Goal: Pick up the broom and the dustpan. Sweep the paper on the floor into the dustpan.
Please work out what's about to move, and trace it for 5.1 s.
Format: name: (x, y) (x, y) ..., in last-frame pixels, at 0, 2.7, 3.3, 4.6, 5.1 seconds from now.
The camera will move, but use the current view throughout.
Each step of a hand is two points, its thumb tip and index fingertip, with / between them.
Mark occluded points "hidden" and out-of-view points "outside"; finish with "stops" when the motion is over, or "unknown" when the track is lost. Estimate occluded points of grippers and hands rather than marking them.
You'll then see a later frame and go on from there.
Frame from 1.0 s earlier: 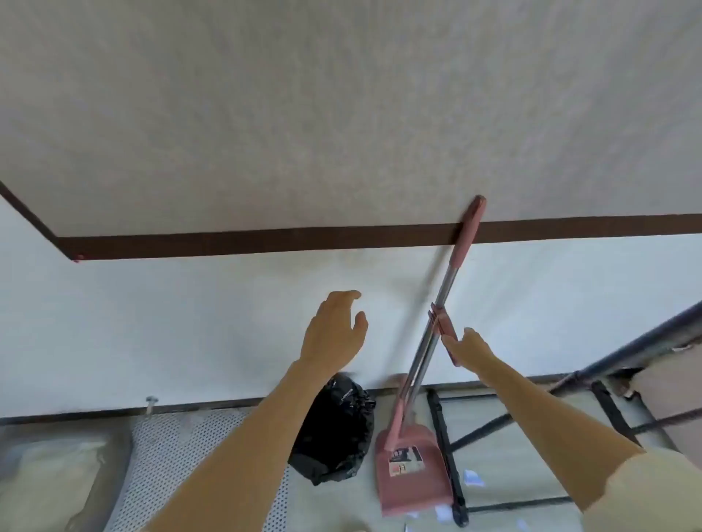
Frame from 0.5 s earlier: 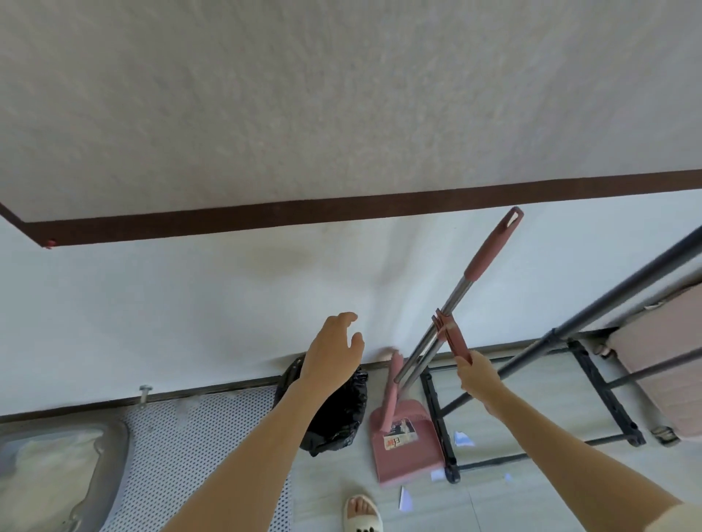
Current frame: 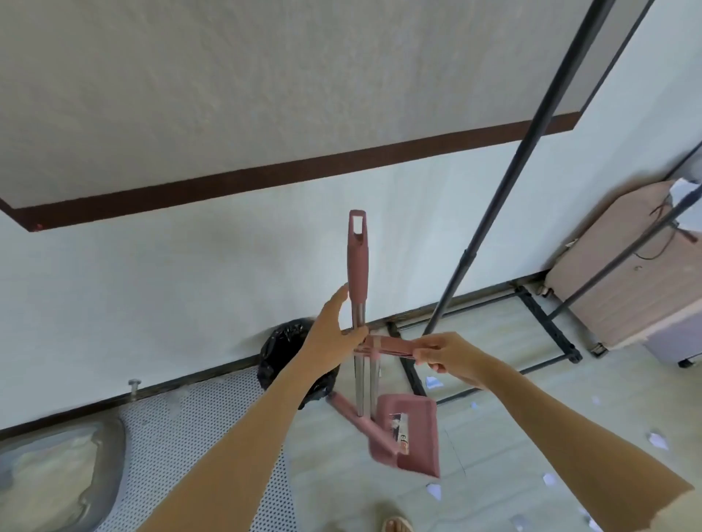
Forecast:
pink broom with metal shaft: (360, 356) (548, 476) (505, 484) (409, 386) (436, 456)
pink long-handled dustpan: (405, 432) (429, 487) (399, 469) (352, 442) (354, 445)
bunch of white paper scraps: (434, 439) (434, 439) (434, 439) (434, 439) (396, 422)
left hand: (366, 326)/(355, 288) (429, 404)/(420, 407) (384, 420)/(366, 418) (358, 402)/(350, 408) (358, 408)/(351, 415)
right hand: (416, 356)/(404, 351) (584, 409)/(570, 426) (531, 449)/(530, 461) (442, 419)/(433, 418) (501, 518)/(495, 528)

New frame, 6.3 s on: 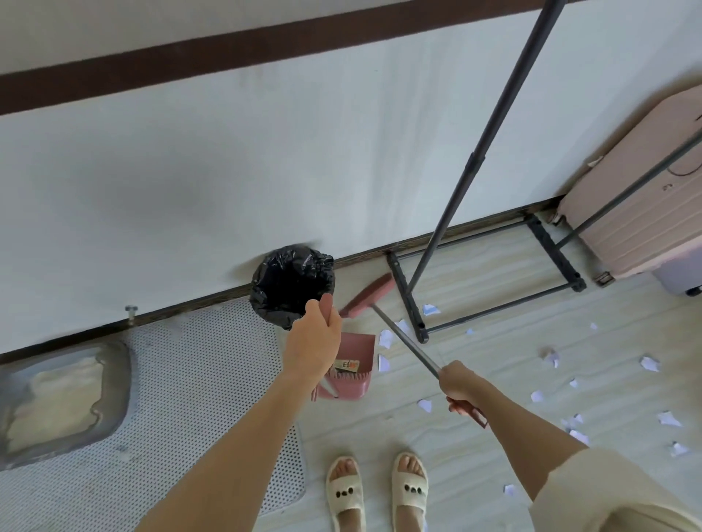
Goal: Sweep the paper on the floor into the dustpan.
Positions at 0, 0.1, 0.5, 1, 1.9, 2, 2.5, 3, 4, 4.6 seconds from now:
pink broom with metal shaft: (401, 336) (409, 352) (440, 441) (421, 415) (530, 468) (544, 456) (533, 359) (546, 340) (543, 391) (539, 523)
pink long-handled dustpan: (346, 365) (342, 375) (326, 438) (342, 443) (407, 417) (424, 405) (460, 376) (477, 372) (485, 380) (456, 430)
bunch of white paper scraps: (389, 343) (389, 344) (396, 359) (404, 377) (440, 399) (440, 399) (440, 399) (440, 399) (440, 399) (452, 415)
left hand: (332, 305)/(325, 318) (332, 312)/(323, 323) (344, 345)/(330, 352) (339, 361)/(326, 367) (432, 346)/(413, 348) (441, 343)/(422, 348) (466, 329)/(448, 338) (479, 327)/(462, 333) (489, 339)/(471, 341) (459, 389)/(441, 384)
right hand: (451, 380)/(446, 380) (459, 403)/(455, 407) (508, 512)/(500, 513) (476, 481)/(469, 479) outside outside (575, 426)/(560, 431) (601, 388)/(588, 383) (549, 460)/(521, 484) outside

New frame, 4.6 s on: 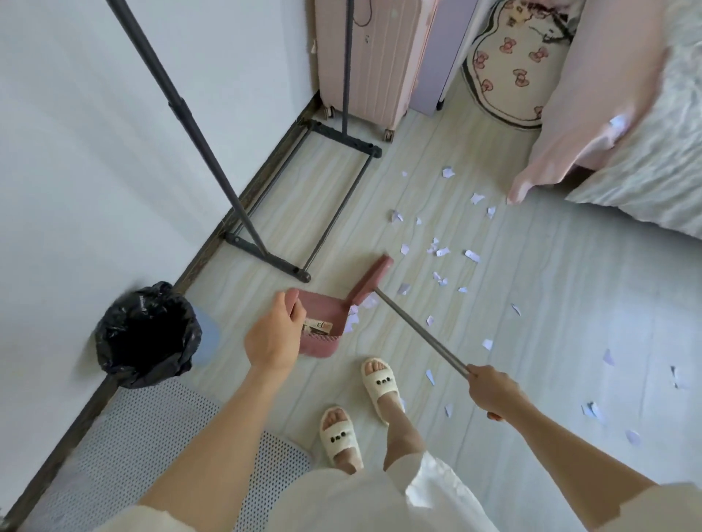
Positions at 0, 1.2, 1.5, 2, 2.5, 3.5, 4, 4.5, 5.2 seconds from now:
pink broom with metal shaft: (417, 327) (458, 434) (420, 457) (422, 462) (289, 482) (441, 501) (463, 481) (475, 305) (469, 146)
pink long-handled dustpan: (318, 325) (339, 436) (322, 425) (297, 429) (248, 401) (321, 442) (338, 425) (386, 262) (419, 112)
bunch of white paper scraps: (360, 310) (411, 348) (407, 352) (407, 352) (407, 352) (407, 352) (414, 341) (408, 332) (408, 332)
left hand: (296, 297)/(286, 305) (325, 419)/(305, 421) (307, 428)/(289, 433) (263, 428)/(245, 431) (208, 433)/(199, 431) (287, 447)/(274, 442) (301, 414)/(292, 409) (363, 229)/(350, 237) (411, 78)/(397, 88)
right hand: (480, 377)/(468, 379) (531, 498)/(513, 496) (492, 511)/(479, 500) (508, 529)/(490, 518) (359, 519)/(352, 506) outside outside (517, 370)/(505, 368) (477, 188)/(472, 185)

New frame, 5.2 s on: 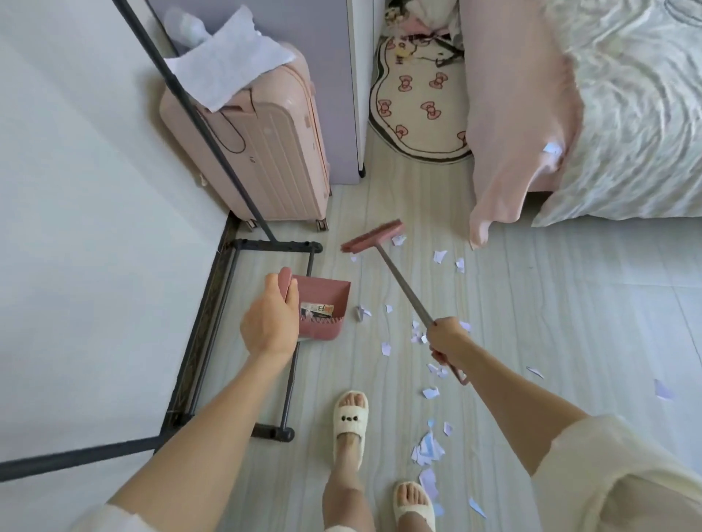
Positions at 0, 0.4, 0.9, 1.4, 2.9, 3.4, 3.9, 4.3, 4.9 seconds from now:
pink broom with metal shaft: (404, 285) (389, 270) (427, 286) (469, 278) (436, 375) (491, 499) (480, 395) (474, 315) (495, 286)
pink long-handled dustpan: (318, 308) (314, 242) (335, 245) (378, 220) (347, 226) (391, 314) (412, 312) (414, 268) (422, 266)
left hand: (288, 278)/(278, 286) (296, 212)/(286, 220) (323, 203)/(312, 212) (363, 193)/(349, 198) (330, 216)/(317, 216) (388, 295)/(371, 292) (398, 285)/(382, 282) (405, 245)/(391, 248) (421, 234)/(404, 237)
right hand: (434, 336)/(426, 338) (420, 319)/(414, 320) (458, 364)/(450, 374) (488, 338)/(476, 342) (491, 466)/(481, 456) outside (500, 499)/(489, 489) (472, 356)/(465, 340) (497, 309)/(497, 309)

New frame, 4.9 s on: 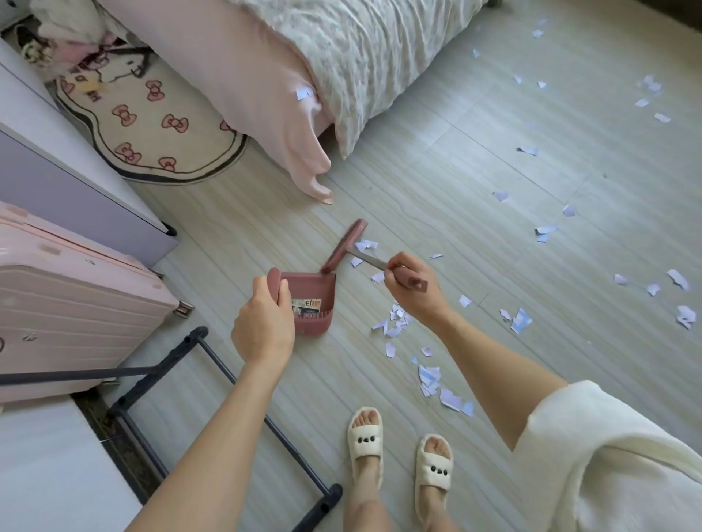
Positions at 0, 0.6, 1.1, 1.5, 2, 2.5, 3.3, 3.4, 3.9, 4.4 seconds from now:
pink broom with metal shaft: (371, 259) (467, 322) (398, 303) (375, 314) (395, 337) (435, 375) (566, 454) (576, 474) (641, 454) outside
pink long-handled dustpan: (306, 303) (337, 334) (348, 332) (347, 332) (345, 338) (314, 333) (459, 417) (467, 427) (497, 440) (577, 451)
bunch of white paper scraps: (428, 373) (428, 351) (439, 354) (439, 354) (439, 354) (439, 354) (439, 354) (446, 356) (493, 340) (513, 330)
left hand: (278, 280)/(267, 293) (310, 296)/(298, 306) (329, 308)/(316, 298) (322, 302)/(309, 288) (303, 315)/(298, 298) (295, 337)/(306, 317) (413, 399)/(435, 384) (424, 409)/(449, 393) (456, 422)/(482, 404) (546, 411)/(574, 405)
right hand: (388, 274)/(389, 275) (473, 331)/(465, 331) (423, 339)/(411, 326) (398, 331)/(395, 342) (447, 380)/(453, 384) (478, 415)/(477, 431) (683, 523)/(655, 516) (685, 525)/(664, 523) outside outside

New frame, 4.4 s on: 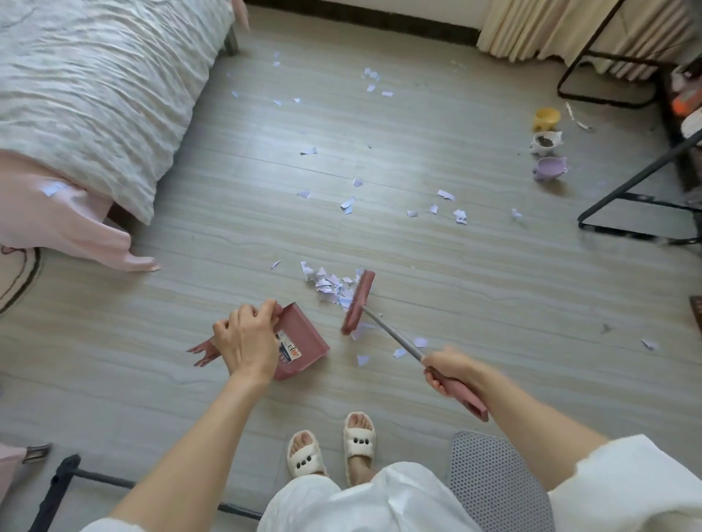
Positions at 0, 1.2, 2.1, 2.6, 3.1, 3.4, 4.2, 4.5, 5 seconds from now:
pink broom with metal shaft: (398, 338) (459, 362) (526, 389) (441, 360) (395, 352) (319, 323) (318, 256) (278, 235) (224, 216)
pink long-handled dustpan: (293, 343) (378, 323) (418, 312) (403, 307) (307, 296) (246, 296) (197, 242) (200, 215) (187, 191)
bunch of white paper scraps: (337, 289) (343, 281) (343, 281) (343, 281) (343, 281) (320, 284) (270, 239) (263, 220) (200, 197)
left hand: (262, 330)/(274, 316) (352, 305)/(365, 299) (398, 300)/(409, 298) (370, 286)/(373, 283) (274, 282)/(282, 274) (217, 280)/(224, 273) (168, 224)/(172, 220) (172, 188)/(175, 186) (179, 158)/(183, 160)
right hand: (429, 364)/(429, 366) (471, 401)/(465, 403) (516, 417)/(515, 420) (453, 400)/(447, 402) (390, 378)/(384, 375) (322, 347)/(314, 344) (317, 279)/(313, 279) (274, 259)/(271, 256) (233, 247)/(229, 242)

